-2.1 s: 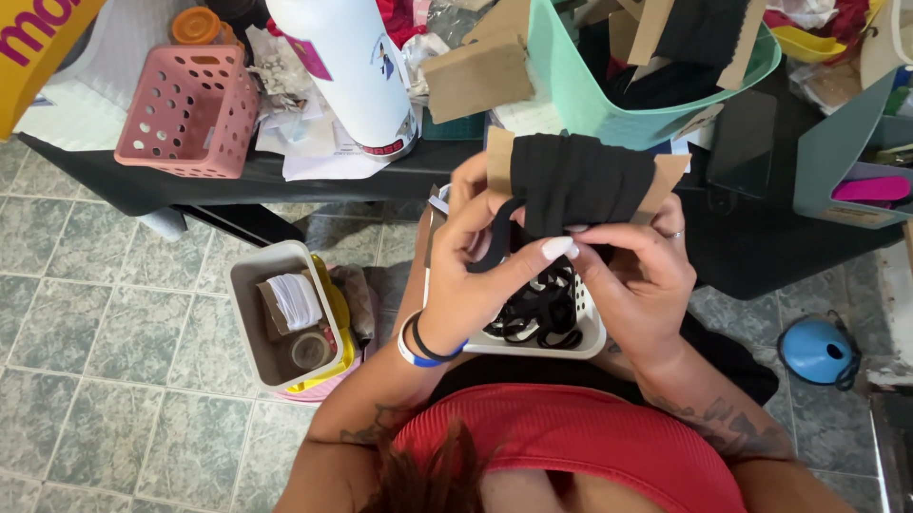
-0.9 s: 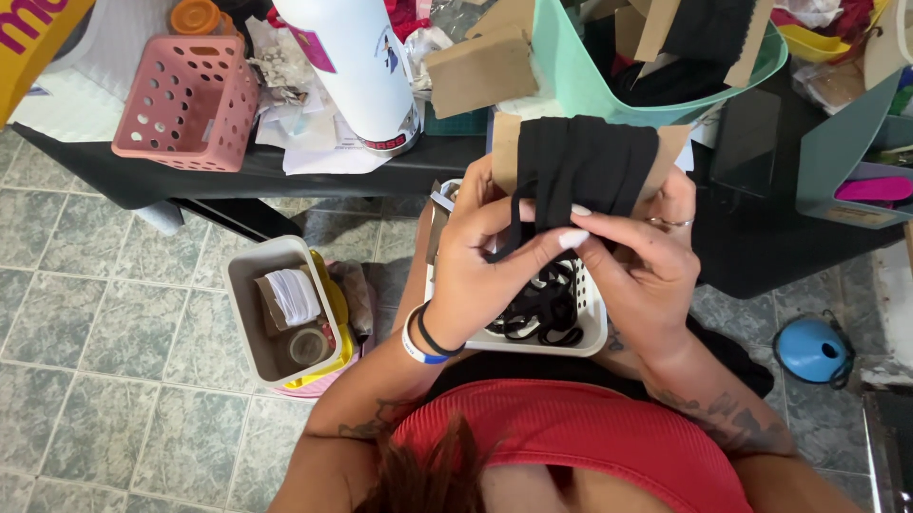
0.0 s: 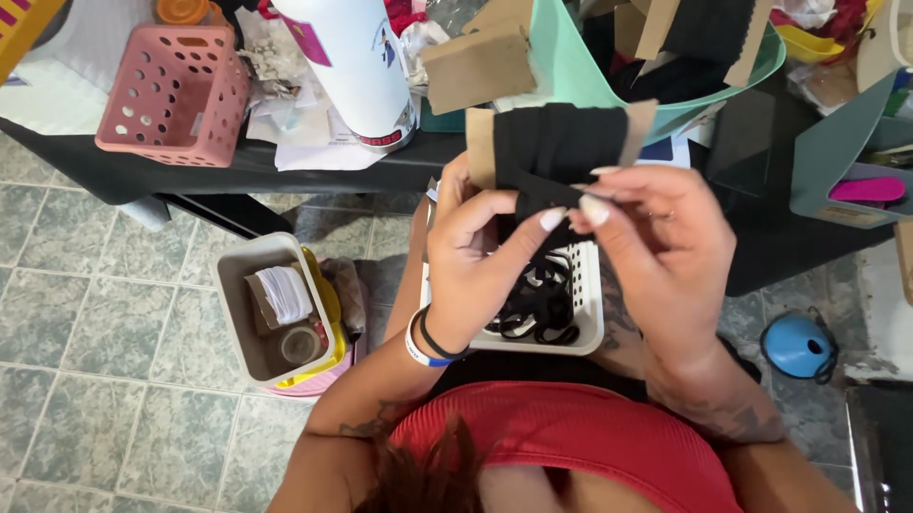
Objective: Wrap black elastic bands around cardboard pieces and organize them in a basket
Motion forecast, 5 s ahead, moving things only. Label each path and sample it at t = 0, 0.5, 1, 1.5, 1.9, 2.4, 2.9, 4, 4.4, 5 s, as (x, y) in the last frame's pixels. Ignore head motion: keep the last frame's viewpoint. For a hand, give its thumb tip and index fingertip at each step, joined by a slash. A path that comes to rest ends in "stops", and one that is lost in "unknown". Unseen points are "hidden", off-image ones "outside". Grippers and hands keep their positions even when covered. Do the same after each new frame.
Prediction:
cardboard piece wrapped with black elastic: (556, 168) (580, 171) (584, 165) (585, 170) (596, 165) (603, 165) (592, 176) (606, 212) (608, 210) (611, 199)
left hand: (551, 213)/(539, 211) (554, 229)/(557, 215) (560, 228)/(564, 229) (567, 223)/(573, 224) (581, 238)/(577, 215) (561, 218)/(550, 215) (534, 206)/(530, 210) (568, 210)/(568, 190) (581, 210)/(569, 195) (581, 201)/(565, 179)
right hand: (584, 207)/(604, 183) (582, 186)/(628, 199) (571, 230)/(583, 201) (573, 226)/(593, 210) (592, 219)/(604, 208) (588, 221)/(598, 201) (606, 197)/(641, 182) (596, 231)/(629, 230) (602, 225)/(630, 223) (603, 219)/(630, 222)

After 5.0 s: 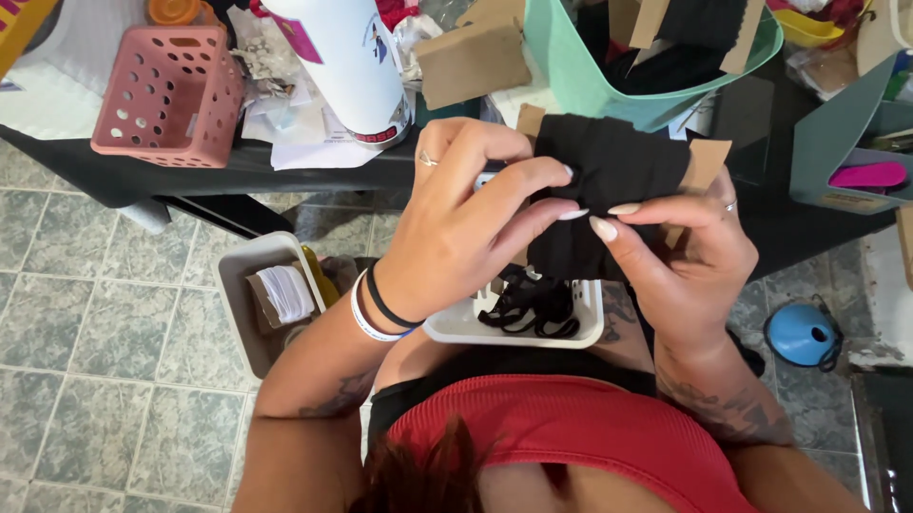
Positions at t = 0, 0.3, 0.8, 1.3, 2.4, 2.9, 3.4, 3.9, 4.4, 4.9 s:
cardboard piece wrapped with black elastic: (606, 192) (598, 186) (614, 171) (616, 170) (615, 158) (628, 154) (641, 151) (623, 159) stops
left hand: (575, 196)/(559, 173) (572, 177)/(540, 190) (580, 171)/(566, 160) (565, 170)/(539, 198) (584, 146)/(560, 106) (598, 165)/(596, 130) (605, 157)/(600, 148) (577, 179)/(574, 159) (593, 179)/(583, 148) (612, 162)/(580, 160)
right hand: (599, 213)/(626, 215) (592, 204)/(614, 204) (605, 191)/(633, 197) (603, 189)/(632, 194) (607, 167)/(629, 169) (617, 169)/(645, 175) (624, 168)/(650, 174) (617, 169)/(637, 178) (620, 166)/(639, 168) (619, 170)/(640, 171)

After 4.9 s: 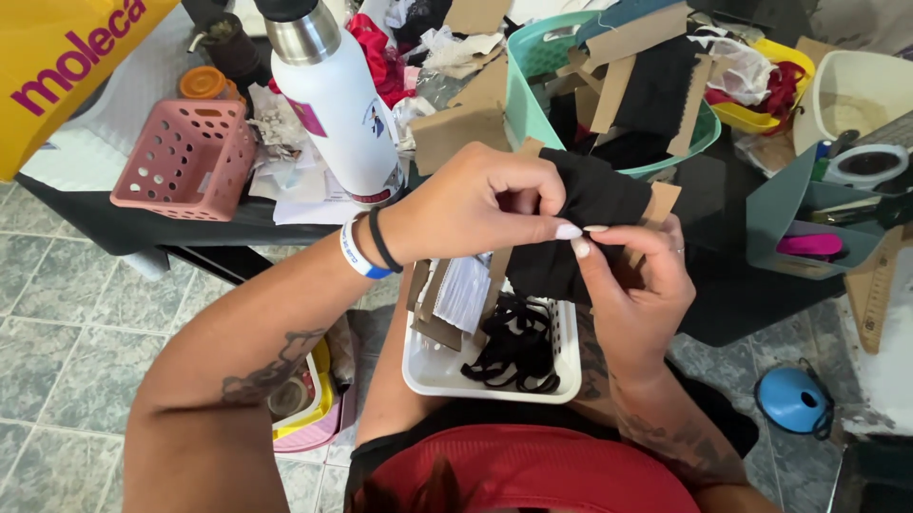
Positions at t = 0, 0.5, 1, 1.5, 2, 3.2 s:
cardboard piece wrapped with black elastic: (579, 225) (577, 233) (596, 229) (582, 236) (564, 238) (652, 87)
left hand: (568, 228)/(540, 225) (579, 200)/(531, 223) (549, 238)/(544, 212) (567, 247)/(552, 232) (557, 240)/(549, 224) (427, 270)/(429, 265)
right hand: (579, 235)/(595, 236) (579, 236)/(594, 243) (596, 240)/(617, 242) (585, 252)/(603, 259) (571, 252)/(585, 253) (682, 80)/(728, 36)

